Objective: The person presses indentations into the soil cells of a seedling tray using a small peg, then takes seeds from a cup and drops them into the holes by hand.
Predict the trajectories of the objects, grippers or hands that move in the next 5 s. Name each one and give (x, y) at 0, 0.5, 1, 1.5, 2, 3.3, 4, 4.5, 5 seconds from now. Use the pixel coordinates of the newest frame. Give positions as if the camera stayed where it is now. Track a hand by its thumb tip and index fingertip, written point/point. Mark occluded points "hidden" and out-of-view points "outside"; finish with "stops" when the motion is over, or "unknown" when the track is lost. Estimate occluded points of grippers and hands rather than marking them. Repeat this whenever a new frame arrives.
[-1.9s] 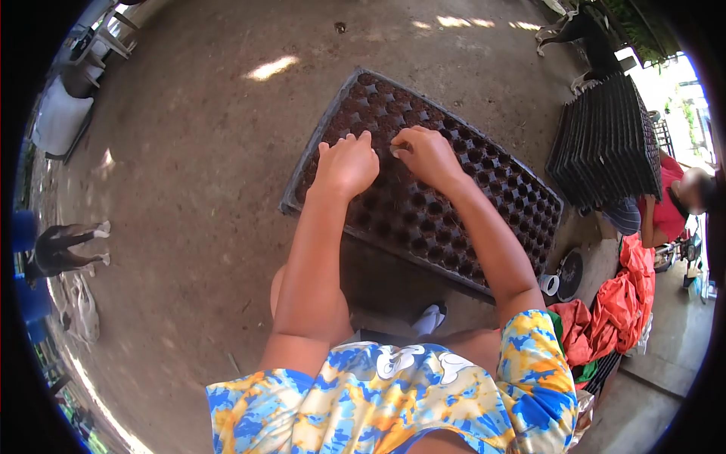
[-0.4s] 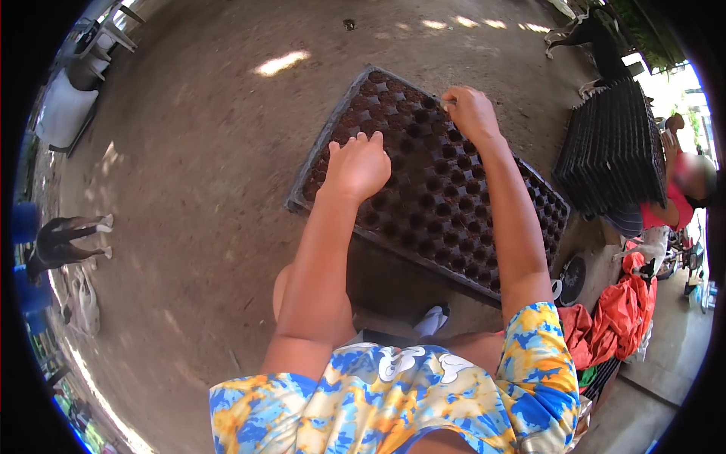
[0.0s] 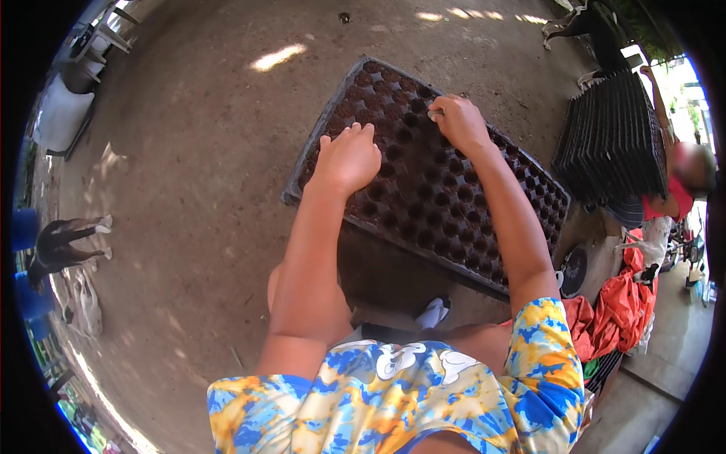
small peg: (433, 115) (426, 131) (428, 133) (425, 152) hidden hidden (390, 117) (405, 88) (388, 70)
left hand: (371, 146)/(366, 126) (364, 163)/(358, 140) (365, 162)/(358, 139) unknown
right hand: (436, 114)/(435, 108) (426, 130)/(426, 124) (431, 134)/(428, 125) (427, 154)/(425, 145) (408, 190)/(404, 182) (376, 166)/(369, 159) (393, 113)/(390, 108) (410, 87)/(405, 82) (392, 73)/(387, 71)

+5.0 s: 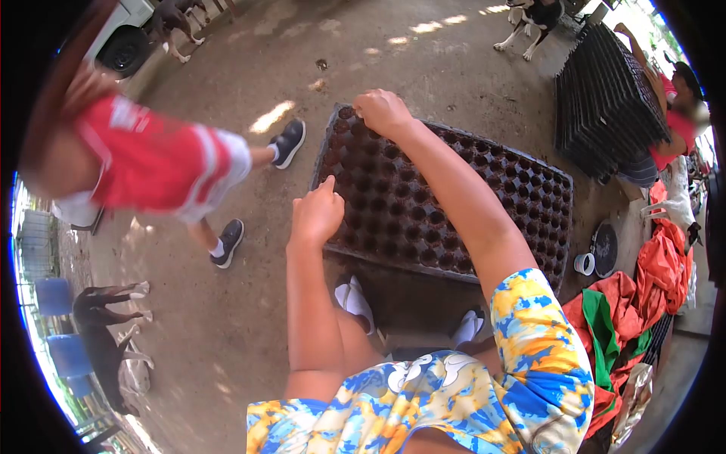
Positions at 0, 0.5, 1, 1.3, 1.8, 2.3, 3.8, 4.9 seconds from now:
small peg: (358, 112) (350, 148) (339, 167) hidden hidden hidden hidden (494, 158)
left hand: (334, 196)/(329, 179) (328, 197)/(326, 183) (317, 197)/(316, 183) (313, 199)/(313, 185) (302, 198)/(301, 184) (283, 185)/(278, 173) (308, 191)/(305, 180) (328, 191)/(324, 173)
right hand: (362, 114)/(358, 113) (357, 146)/(348, 143) (347, 168)/(341, 168) (347, 187)/(340, 186) (339, 222)/(334, 220) (320, 235)/(316, 233) (336, 135)/(331, 135) (504, 159)/(496, 150)

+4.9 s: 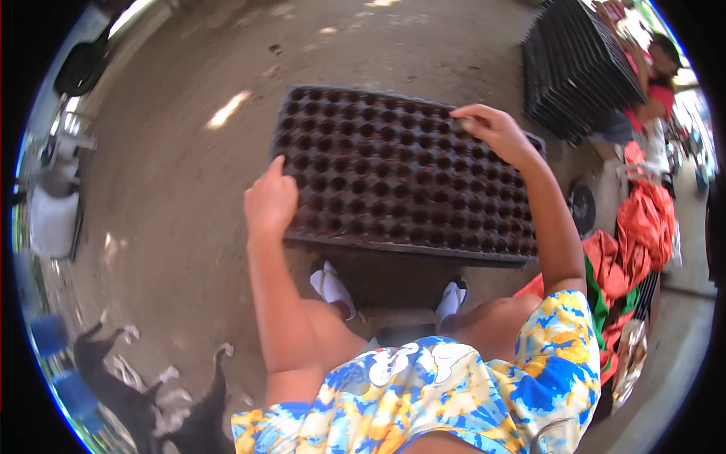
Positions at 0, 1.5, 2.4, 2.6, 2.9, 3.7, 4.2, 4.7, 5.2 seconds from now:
small peg: (458, 124) (490, 262) hidden hidden hidden hidden hidden hidden hidden
white cup of seeds: hidden (561, 223) (469, 168) (463, 164) (473, 170) (477, 170) (480, 169) (487, 177) (482, 172)
left hand: (283, 177)/(278, 160) (398, 181)/(370, 145) (471, 203)/(445, 132) (467, 199)/(437, 132) (472, 200)/(449, 138) (478, 203)/(457, 142) (479, 204)/(456, 140) (488, 211)/(469, 148) (479, 206)/(461, 143)
right hand: (469, 124)/(460, 115) (555, 230)/(557, 230) (490, 191)/(488, 182) (491, 183)/(486, 173) (474, 182)/(473, 171) (474, 183)/(471, 175) (500, 122)/(497, 119) (480, 188)/(478, 183) (498, 125)/(496, 121)

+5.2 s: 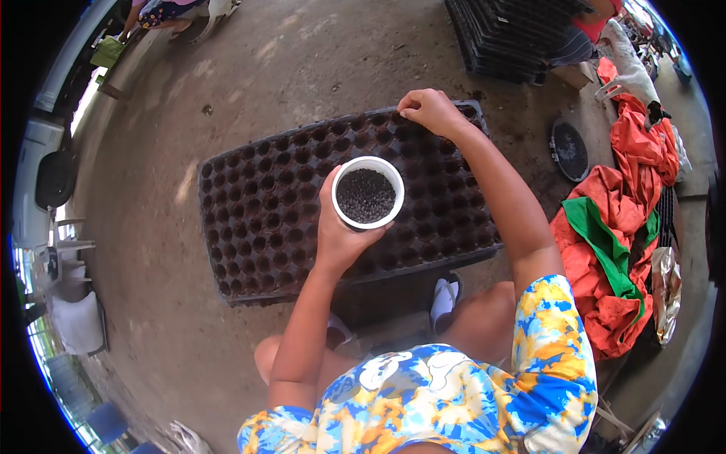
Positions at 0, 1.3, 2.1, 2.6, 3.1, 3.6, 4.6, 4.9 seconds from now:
right hand: (403, 113)/(401, 109) (414, 149)/(411, 142) (387, 184)/(383, 176) (403, 152)/(406, 147) (412, 150)/(410, 146) (416, 167)/(409, 157) (415, 172)/(412, 163) (422, 184)/(416, 173)

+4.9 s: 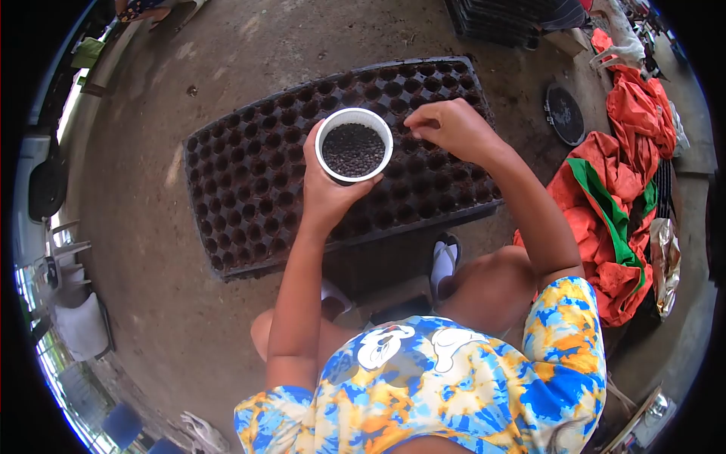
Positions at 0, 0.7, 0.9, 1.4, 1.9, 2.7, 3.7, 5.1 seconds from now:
white cup of seeds: (354, 145) (368, 151) (348, 147) (372, 156) (355, 145) (354, 145) (362, 149) (364, 150)
left hand: (380, 178)/(326, 121) (393, 184)/(343, 122) (377, 179)/(324, 122) (399, 190)/(351, 126) (380, 178)/(327, 120) (379, 178)/(326, 120) (386, 184)/(337, 123) (388, 184)/(337, 123)
right hand: (414, 136)/(407, 125) (389, 138)/(380, 132) (412, 142)/(408, 136) (375, 162)/(373, 154) (417, 167)/(415, 160) (427, 165)/(428, 158) (426, 173)/(424, 168) (438, 210)/(433, 203)

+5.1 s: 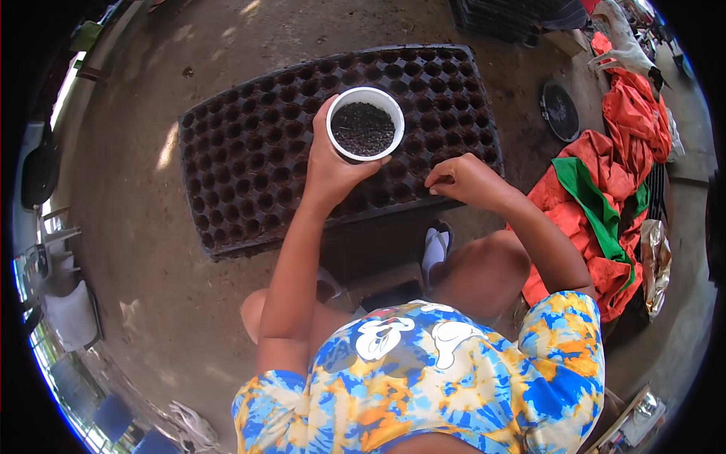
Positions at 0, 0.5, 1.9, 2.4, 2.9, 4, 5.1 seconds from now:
white cup of seeds: (364, 125) (369, 126) (371, 127) (369, 125) (371, 124) (376, 123) (390, 131)
left hand: (386, 159)/(338, 97) (390, 162)/(343, 98) (391, 162)/(345, 98) (389, 161)/(344, 98) (391, 161)/(347, 98) (395, 159)/(350, 95) (407, 168)/(367, 99)
right hand: (434, 190)/(429, 183) (435, 179)/(433, 172) (419, 167)/(422, 166) (425, 164)/(427, 160) (450, 151)/(449, 147) (448, 166)/(444, 159) (438, 133)/(434, 127)

